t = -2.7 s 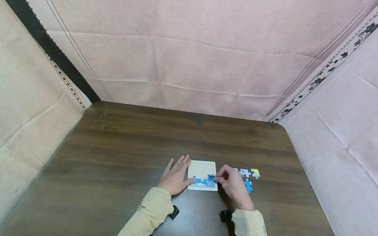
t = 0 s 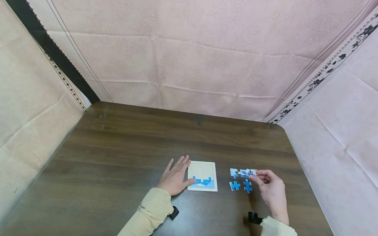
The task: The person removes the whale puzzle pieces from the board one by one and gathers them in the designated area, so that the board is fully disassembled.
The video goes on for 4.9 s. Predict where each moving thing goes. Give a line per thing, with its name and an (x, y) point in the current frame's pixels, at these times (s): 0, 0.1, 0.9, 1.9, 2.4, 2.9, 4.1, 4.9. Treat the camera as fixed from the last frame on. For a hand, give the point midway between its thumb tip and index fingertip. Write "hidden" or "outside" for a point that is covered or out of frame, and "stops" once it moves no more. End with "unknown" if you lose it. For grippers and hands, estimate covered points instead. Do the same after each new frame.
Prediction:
blue and white whale tail puzzle piece: (252, 174) (253, 174) (258, 186) stops
right hand: (251, 175) (253, 175) (261, 185) (258, 185) (259, 186) (257, 182) (199, 178) (192, 183)

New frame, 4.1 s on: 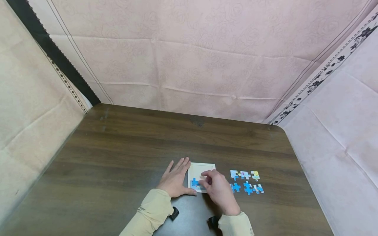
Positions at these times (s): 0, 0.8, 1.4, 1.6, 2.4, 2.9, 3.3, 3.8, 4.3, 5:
blue whale corner puzzle piece: (194, 184) (194, 184) (194, 184) (195, 183) (195, 183) (195, 183) (195, 183) (195, 184) (201, 183) (236, 196)
right hand: (199, 179) (193, 184) (194, 185) (194, 184) (194, 185) (194, 184) (195, 184) (196, 183) (203, 182) (236, 194)

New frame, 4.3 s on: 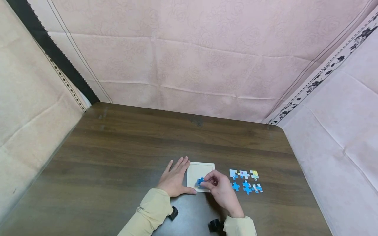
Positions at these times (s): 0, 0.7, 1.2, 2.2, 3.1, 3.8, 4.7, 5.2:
blue whale corner puzzle piece: (200, 182) (235, 196) (237, 199) stops
right hand: (202, 182) (235, 193) (237, 198) (239, 200) (237, 199) (237, 200) (214, 185) (198, 184)

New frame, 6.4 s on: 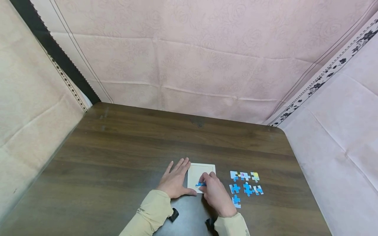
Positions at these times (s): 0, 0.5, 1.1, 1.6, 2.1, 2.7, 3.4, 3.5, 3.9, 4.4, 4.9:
blue and cream whale belly puzzle piece: (201, 185) (201, 185) (201, 185) (201, 185) (201, 185) (201, 184) (200, 185) (199, 185) (199, 182) (200, 182) (210, 182)
right hand: (198, 187) (199, 186) (199, 186) (199, 186) (199, 186) (200, 186) (200, 185) (200, 184) (199, 182) (200, 181) (211, 182)

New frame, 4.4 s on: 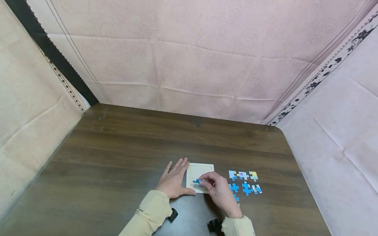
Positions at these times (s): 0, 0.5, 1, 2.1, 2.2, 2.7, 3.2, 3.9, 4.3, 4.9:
blue and cream whale belly puzzle piece: (198, 182) (209, 182) (233, 184) (251, 202) (250, 202) stops
right hand: (199, 181) (210, 182) (234, 184) (251, 201) (251, 202) (250, 202) (250, 203) (248, 203) (248, 201) (229, 184)

